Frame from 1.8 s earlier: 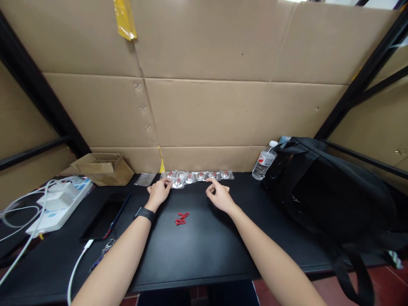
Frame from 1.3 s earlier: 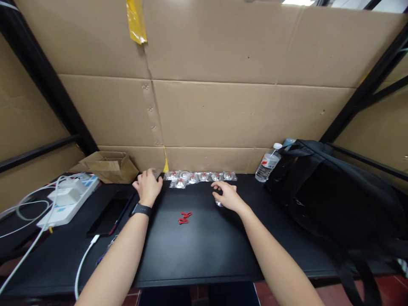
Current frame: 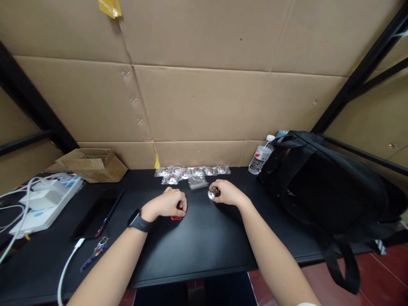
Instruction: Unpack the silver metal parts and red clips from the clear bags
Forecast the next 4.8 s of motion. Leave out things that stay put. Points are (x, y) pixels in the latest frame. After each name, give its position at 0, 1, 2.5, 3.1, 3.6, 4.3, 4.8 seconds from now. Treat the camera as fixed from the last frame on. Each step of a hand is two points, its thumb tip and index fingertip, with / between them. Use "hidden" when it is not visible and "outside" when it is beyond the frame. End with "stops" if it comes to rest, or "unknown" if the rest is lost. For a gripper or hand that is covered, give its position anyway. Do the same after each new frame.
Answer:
silver metal disc: (212, 195) (195, 184) (196, 197) (199, 211) stops
silver metal disc: hidden hidden hidden (212, 194) (205, 183) (194, 184) (195, 185)
red clip: hidden (190, 185) hidden (199, 207) stops
red clip: (182, 210) (182, 210) (183, 209) (189, 196) (193, 187) (191, 186) hidden
left hand: (185, 213)/(184, 213) (194, 185)/(196, 185) (182, 203)/(186, 203) (188, 194)/(188, 196) (194, 188)/(194, 187) stops
right hand: (215, 199)/(210, 191) (195, 193)/(196, 179) (201, 196)/(202, 198) (214, 200)/(210, 191) (205, 191)/(204, 180) (194, 194)/(198, 185) (198, 187)/(198, 189)

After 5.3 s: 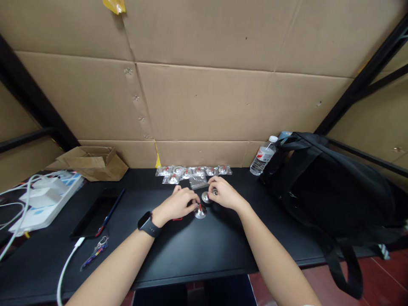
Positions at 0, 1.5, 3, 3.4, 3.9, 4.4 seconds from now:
silver metal disc: (200, 212) (197, 184) (215, 177) (213, 183) (210, 192) (211, 196)
silver metal disc: (206, 197) (201, 184) hidden hidden hidden hidden
red clip: (200, 207) (194, 185) hidden hidden hidden hidden
red clip: hidden (204, 183) (215, 176) (215, 181) (212, 190) (211, 193)
small clear plastic bag: (198, 182) hidden (202, 189) (203, 192) stops
left hand: (199, 205)/(200, 206) (197, 186)/(197, 188) (198, 201)/(201, 197) (197, 204)/(202, 192) (198, 204)/(203, 204) (197, 209)/(208, 205)
right hand: (210, 195)/(210, 196) (201, 184)/(202, 180) (211, 180)/(211, 173) (211, 188)/(207, 177) (208, 199)/(207, 191) (208, 206)/(211, 198)

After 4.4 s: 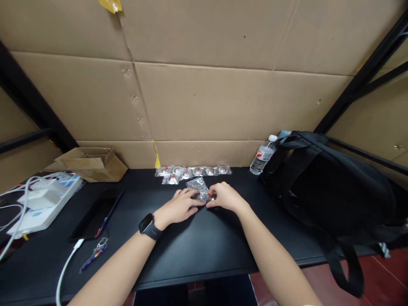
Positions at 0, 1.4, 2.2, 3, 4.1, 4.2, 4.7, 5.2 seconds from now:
silver metal disc: (210, 196) (206, 197) (205, 195) (203, 191) (198, 189) (198, 187) (198, 189) (196, 186)
small clear plastic bag: (203, 195) (199, 199) (200, 197) (201, 195) (198, 188) stops
left hand: (196, 209)/(207, 205) (195, 211)/(203, 195) (194, 213)/(204, 205) (195, 212)/(206, 206) (192, 190)/(192, 192) (192, 189)/(191, 190) (191, 192)/(195, 189) (193, 190)/(195, 186)
right hand: (208, 207)/(211, 198) (204, 207)/(206, 202) (207, 202)/(205, 199) (204, 194)/(208, 188) (205, 190)/(206, 191) (206, 189)/(206, 190) (207, 190)/(202, 188) (202, 185)/(200, 186)

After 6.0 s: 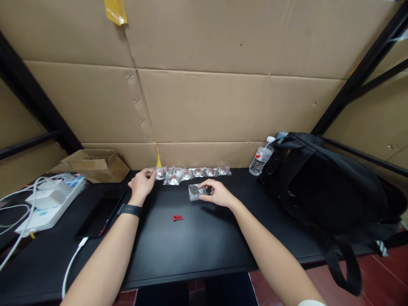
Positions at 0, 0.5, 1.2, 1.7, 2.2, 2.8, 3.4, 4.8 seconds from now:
silver metal disc: (209, 190) (214, 194) (213, 193) (200, 183) (198, 185) (197, 185) (201, 192) (206, 214)
red clip: (178, 217) (178, 217) (181, 216) (196, 186) (195, 187) (195, 187) hidden (206, 212)
red clip: (178, 219) (178, 219) (178, 219) (178, 219) (178, 219) (178, 219) (178, 219) (190, 186)
left hand: (157, 173)/(155, 172) (164, 177)/(162, 175) (182, 216)/(179, 216) (198, 188)/(197, 185) (195, 186)/(196, 187) (195, 186)/(196, 187) (203, 199)/(205, 195) (192, 188)/(192, 184)
right hand: (200, 198)/(199, 190) (213, 203)/(208, 188) (216, 197)/(213, 187) (202, 191)/(205, 180) (199, 194)/(203, 184) (200, 189)/(199, 188) (204, 192)/(203, 193) (218, 205)/(213, 195)

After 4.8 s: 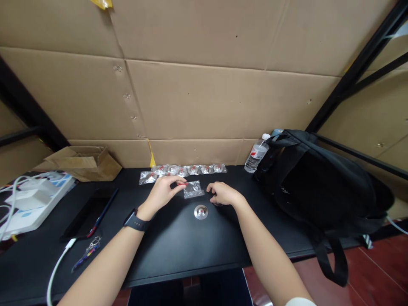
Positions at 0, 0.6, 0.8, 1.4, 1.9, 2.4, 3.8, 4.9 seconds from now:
silver metal disc: (201, 212) (201, 212) (201, 212) (201, 212) (201, 212) (201, 212) (201, 212) (197, 201)
silver metal disc: (216, 202) (216, 201) (215, 199) (215, 195) (207, 185) (188, 183) (191, 190) (189, 184)
right hand: (213, 202)/(208, 192) (215, 205)/(215, 198) (217, 207)/(213, 194) (216, 201)/(212, 191) (208, 191)/(205, 181) (189, 193)/(191, 177) (197, 189)/(197, 191) (199, 200)/(198, 201)

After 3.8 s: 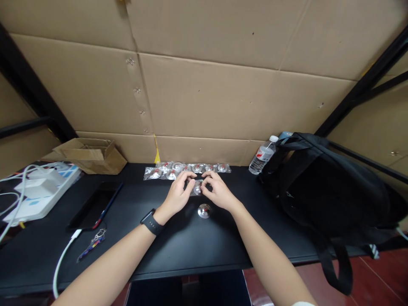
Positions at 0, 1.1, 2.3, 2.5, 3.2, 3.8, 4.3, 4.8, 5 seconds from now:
silver metal disc: (204, 211) (201, 200) (199, 182) (201, 179) (212, 192) (210, 193) (210, 189) (213, 194) (215, 194)
red clip: (205, 209) hidden (203, 183) (206, 182) (214, 191) (210, 191) (210, 189) (213, 193) (214, 192)
left hand: (195, 181)/(198, 178) (193, 180)/(195, 181) (196, 181)/(196, 180) (192, 182)/(196, 182) (192, 202)/(205, 201) (197, 206)/(206, 200) (194, 204)/(203, 203) (199, 209)/(207, 199) (200, 210)/(209, 200)
right hand: (202, 188)/(202, 190) (204, 199)/(203, 200) (199, 193)/(197, 175) (200, 189)/(200, 172) (213, 202)/(214, 193) (210, 201)/(212, 193) (209, 198)/(211, 190) (211, 203)/(213, 194) (213, 203)/(215, 195)

